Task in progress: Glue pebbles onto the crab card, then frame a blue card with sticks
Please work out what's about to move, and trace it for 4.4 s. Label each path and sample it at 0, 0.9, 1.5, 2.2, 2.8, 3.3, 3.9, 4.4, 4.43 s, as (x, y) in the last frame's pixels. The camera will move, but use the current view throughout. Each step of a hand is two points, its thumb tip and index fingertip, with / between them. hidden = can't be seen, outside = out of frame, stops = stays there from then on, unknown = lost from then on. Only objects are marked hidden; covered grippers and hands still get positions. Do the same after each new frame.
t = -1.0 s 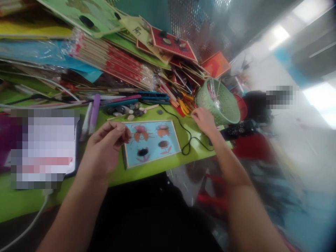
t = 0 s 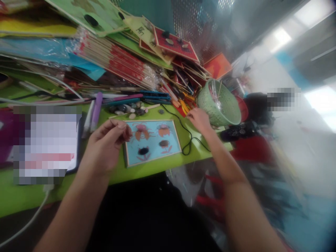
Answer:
left hand: (127, 125)/(125, 130) (128, 126)/(125, 130) (127, 127)/(124, 130) (127, 126)/(123, 129) (163, 147)/(161, 151) (194, 192)/(195, 187) (196, 180)/(200, 169) (184, 176)/(185, 175) (179, 174)/(181, 173)
right hand: (188, 116)/(187, 117) (187, 119)/(186, 120) (181, 118)/(179, 119) (175, 119)/(174, 120) (204, 146)/(201, 144) (209, 164)/(207, 166) (203, 161)/(200, 161) (195, 158)/(193, 157) (194, 157)/(193, 156)

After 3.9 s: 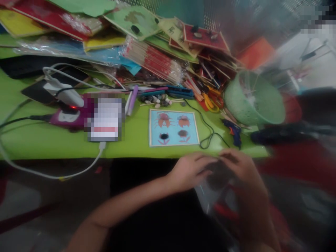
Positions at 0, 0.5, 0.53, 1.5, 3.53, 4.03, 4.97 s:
left hand: (211, 172)/(217, 163) (198, 165)/(200, 165) (194, 161)/(195, 161) (158, 126)/(157, 130) (155, 130)/(154, 129) (162, 138)/(159, 140) (141, 121)/(140, 114)
right hand: (222, 157)/(219, 157) (213, 152)/(211, 150) (213, 151)/(211, 150) (209, 143)/(207, 143) unknown

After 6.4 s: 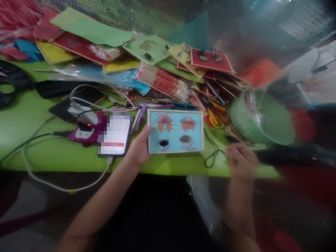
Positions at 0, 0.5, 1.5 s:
left hand: (153, 126)/(155, 119) (154, 127)/(158, 121) (155, 128)/(163, 124)
right hand: (230, 149)/(226, 149) (212, 166)/(211, 168) (182, 152)/(177, 141)

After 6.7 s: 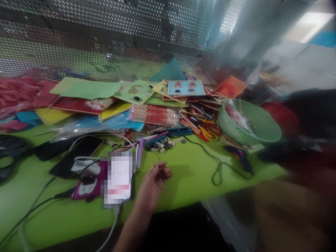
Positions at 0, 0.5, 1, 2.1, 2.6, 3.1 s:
red pack of wooden sticks: (154, 115) (154, 115) (154, 115) (152, 108) (151, 94) (147, 105)

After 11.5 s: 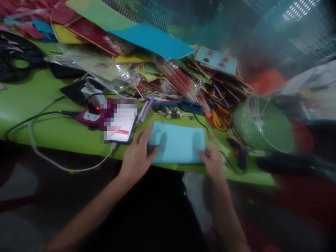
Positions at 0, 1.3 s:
left hand: (155, 145)/(152, 125) (161, 137)/(160, 128)
right hand: (199, 148)/(203, 137) (198, 149)/(195, 139)

